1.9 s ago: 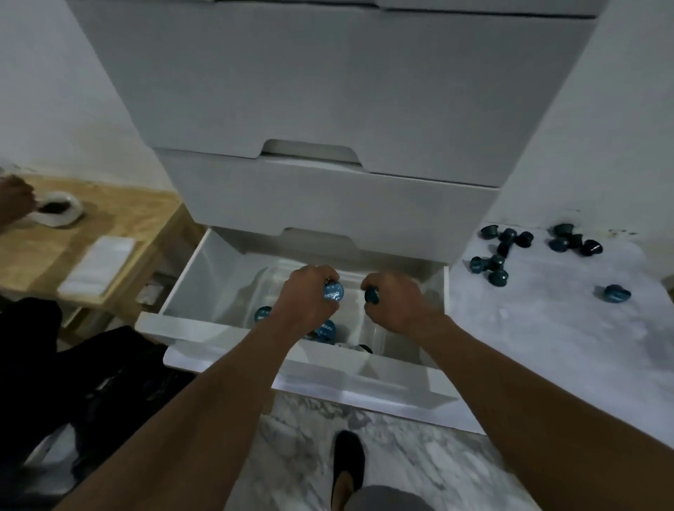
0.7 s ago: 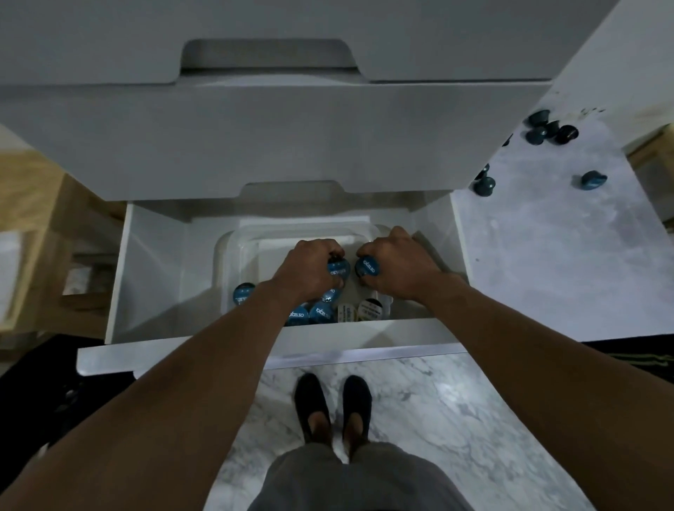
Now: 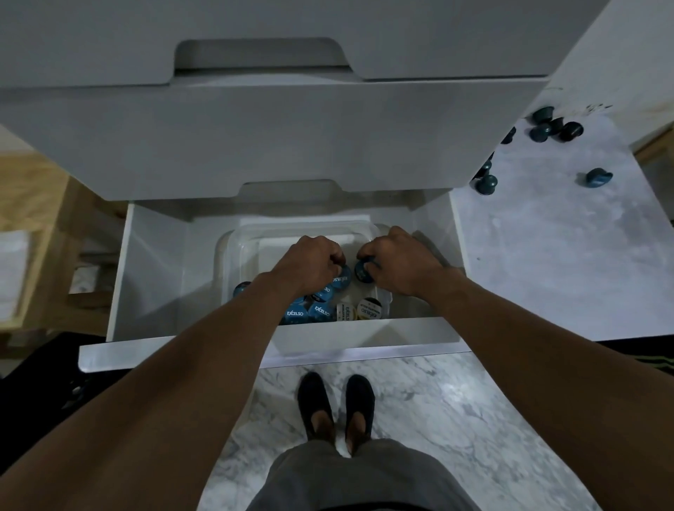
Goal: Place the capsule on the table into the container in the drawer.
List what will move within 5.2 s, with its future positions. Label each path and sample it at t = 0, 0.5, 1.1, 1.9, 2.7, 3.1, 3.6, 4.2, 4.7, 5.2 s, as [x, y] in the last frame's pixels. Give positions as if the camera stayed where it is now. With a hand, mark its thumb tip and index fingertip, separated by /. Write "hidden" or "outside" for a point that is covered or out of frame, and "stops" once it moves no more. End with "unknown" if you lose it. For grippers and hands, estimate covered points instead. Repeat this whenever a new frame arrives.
blue coffee capsule: [364, 271] [367, 287] [361, 288] stops
dark coffee capsule with white lid: [485, 184] [485, 184] [485, 184] hidden hidden hidden hidden [637, 210] [596, 341] [332, 386]
blue coffee capsule: [598, 177] [598, 177] [598, 177] [598, 177] [598, 177] [612, 179] [634, 183] [670, 189] [666, 279] [429, 324]
left hand: [336, 268]/[343, 263] [340, 279]/[347, 273] [329, 251]/[320, 232] [593, 310]/[584, 271] [544, 194]/[535, 188] [490, 193]/[487, 176] [508, 175]/[506, 165] [640, 213]/[633, 193] [622, 332]/[569, 305] [353, 389]/[308, 348]
right hand: [368, 264]/[358, 251] [368, 272]/[359, 268] [383, 246]/[384, 235] outside [640, 192]/[632, 183] [596, 178]/[584, 167] [594, 175]/[579, 169] [664, 201]/[653, 173] [645, 294]/[627, 253] [412, 336]/[394, 298]

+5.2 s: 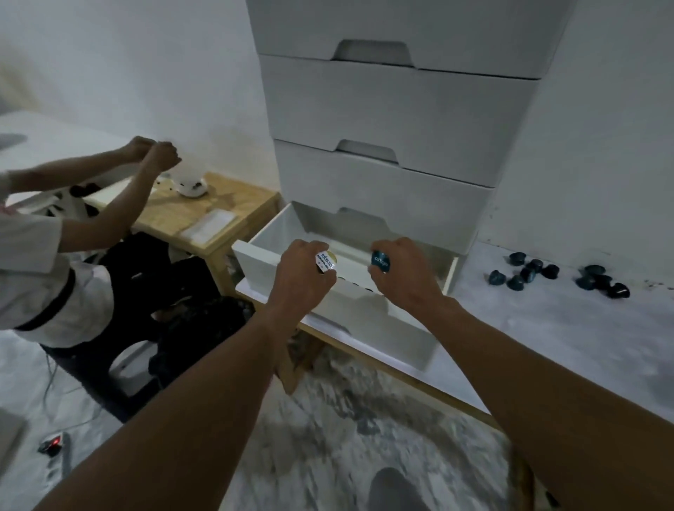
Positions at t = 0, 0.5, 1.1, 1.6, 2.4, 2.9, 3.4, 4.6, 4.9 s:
dark coffee capsule with white lid: [325, 261] [312, 234] [322, 250] hidden hidden [322, 263] stops
blue coffee capsule: [380, 260] [347, 243] [345, 259] [343, 265] [343, 268] [332, 267] stops
left hand: [333, 268]/[325, 244] [316, 239]/[314, 222] [320, 252]/[327, 244] [324, 255]/[329, 250] [325, 255]/[330, 255] [318, 251]/[323, 250] [319, 238]/[321, 230] [554, 318]/[545, 305] [566, 306]/[558, 290]
right hand: [372, 268]/[373, 250] [344, 249]/[342, 237] [339, 261]/[344, 248] [338, 268]/[343, 255] [345, 268]/[347, 259] [334, 266]/[336, 258] [346, 248]/[353, 244] [617, 375]/[630, 373] [639, 345]/[645, 329]

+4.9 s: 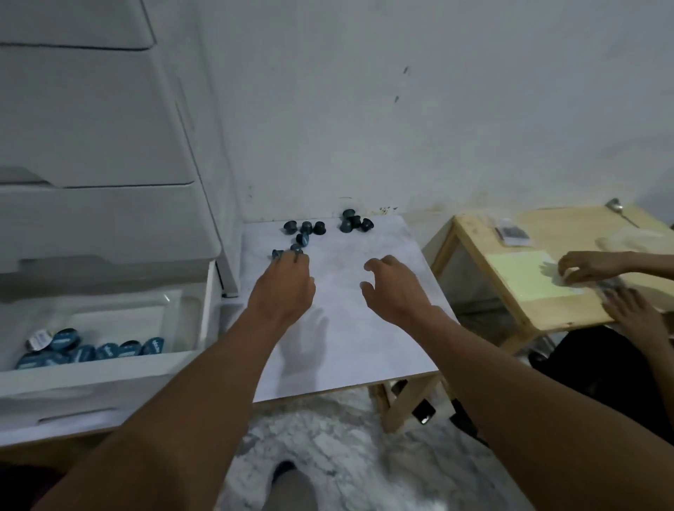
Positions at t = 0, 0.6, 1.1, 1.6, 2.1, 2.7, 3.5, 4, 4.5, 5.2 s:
blue coffee capsule: [277, 254] [282, 249] [282, 251] [298, 234] [280, 279] [75, 313] [59, 312] [84, 319] [95, 328] [91, 334]
dark coffee capsule with white lid: [296, 249] [296, 249] [294, 248] [328, 236] [322, 271] [137, 301] [93, 311] [116, 316] [122, 322] [117, 327]
left hand: [309, 274]/[301, 260] [278, 250]/[279, 243] [283, 246]/[279, 243] [303, 232]/[297, 214] [292, 287]/[276, 264] [87, 325]/[67, 297] [52, 322]/[59, 293] [75, 328]/[86, 302] [84, 336]/[97, 311] [78, 331]/[94, 315]
right hand: [366, 280]/[368, 264] [301, 243]/[297, 238] [297, 247]/[297, 247] [323, 239]/[323, 232] [318, 285]/[317, 259] [129, 320]/[132, 290] [87, 325]/[91, 298] [102, 328]/[112, 305] [105, 332]/[120, 310] [105, 332]/[111, 316]

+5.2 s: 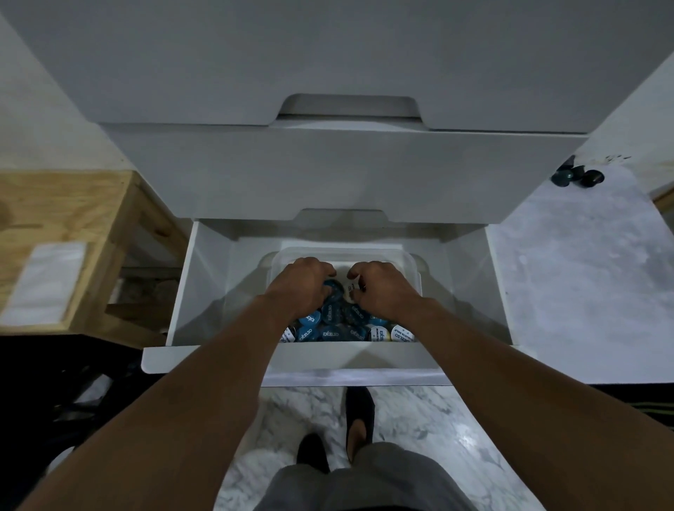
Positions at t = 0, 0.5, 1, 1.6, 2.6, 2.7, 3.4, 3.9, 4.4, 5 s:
blue coffee capsule: [512, 190] [512, 190] [512, 190] [512, 190] [514, 185] [511, 187] [548, 180] [625, 233] [508, 330] [376, 317]
black coffee capsule with blue lid: [529, 178] [529, 178] [529, 178] [529, 178] [529, 178] [527, 178] [575, 173] [651, 211] [548, 284] [430, 293]
left hand: [329, 287]/[333, 268] [322, 285]/[319, 264] [414, 329]/[410, 299] [640, 272]/[624, 256] [522, 195]/[522, 182] [522, 192]/[518, 181] [557, 183]/[545, 161] [635, 248]/[622, 216] [511, 350]/[499, 318] [377, 332]/[370, 298]
right hand: [355, 291]/[350, 271] [376, 291]/[373, 274] [520, 352]/[522, 323] outside [552, 175]/[544, 168] [541, 176]/[532, 165] [588, 180]/[593, 173] [673, 229]/[660, 196] [568, 313]/[554, 277] [439, 315]/[426, 281]

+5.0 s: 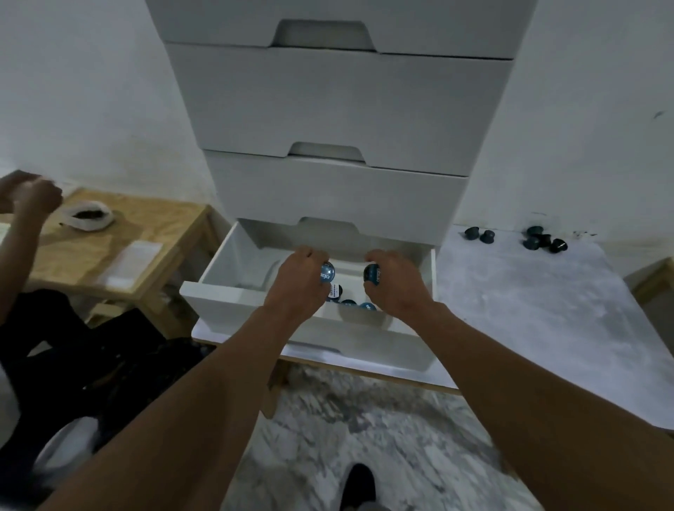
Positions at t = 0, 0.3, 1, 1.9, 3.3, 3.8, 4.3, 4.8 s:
blue coffee capsule: [326, 272] [332, 261] [350, 273] [351, 280] [349, 292] stops
black coffee capsule with blue lid: [372, 274] [367, 274] [366, 282] [368, 284] [368, 293] stops
left hand: [325, 282]/[325, 261] [329, 265]/[332, 248] [344, 278]/[349, 267] [350, 282]/[355, 268] [347, 274]/[345, 260] [358, 260]/[356, 247] [475, 291]/[468, 271] [569, 255]/[551, 238]
right hand: [372, 283]/[368, 262] [370, 282]/[363, 263] [365, 286]/[365, 279] [367, 285]/[369, 277] [374, 273]/[378, 269] [425, 274]/[436, 262] [544, 294]/[562, 278] [625, 265]/[626, 246]

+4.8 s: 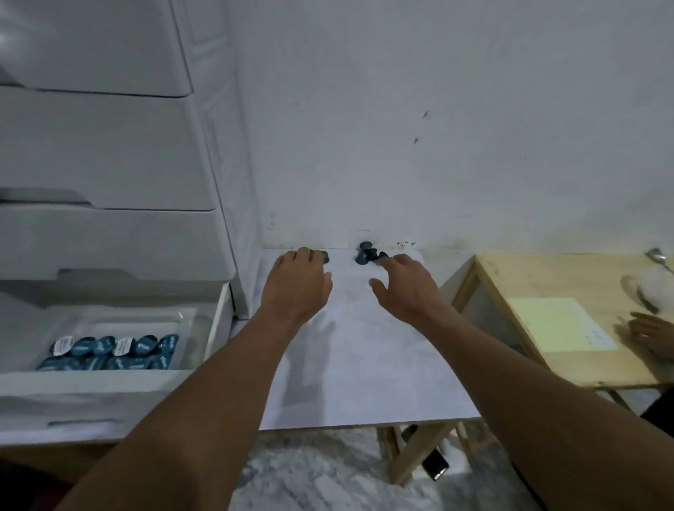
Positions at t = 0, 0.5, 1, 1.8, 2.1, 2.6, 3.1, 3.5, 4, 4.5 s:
teal coffee capsule with white lid: [306, 255] [306, 255] [308, 253] [320, 238] [322, 251] [210, 303] outside [15, 327] [67, 318] [83, 327]
teal coffee capsule with white lid: [325, 257] [325, 257] [321, 257] [342, 243] [353, 254] [263, 291] [101, 320] [93, 317] [112, 319] [115, 325]
left hand: [325, 276]/[314, 261] [311, 253]/[302, 249] [312, 246]/[306, 245] [323, 240]/[320, 229] [333, 258]/[322, 238] [213, 318]/[211, 292] outside [8, 334]/[7, 307] [54, 325]/[65, 299] [67, 331]/[81, 306]
right hand: [373, 278]/[379, 259] [347, 251]/[350, 239] [320, 250]/[321, 251] [343, 244]/[344, 236] [356, 262]/[352, 245] [262, 306]/[250, 281] [81, 339]/[79, 317] [77, 329]/[74, 307] [97, 327]/[97, 305] [97, 333]/[99, 316]

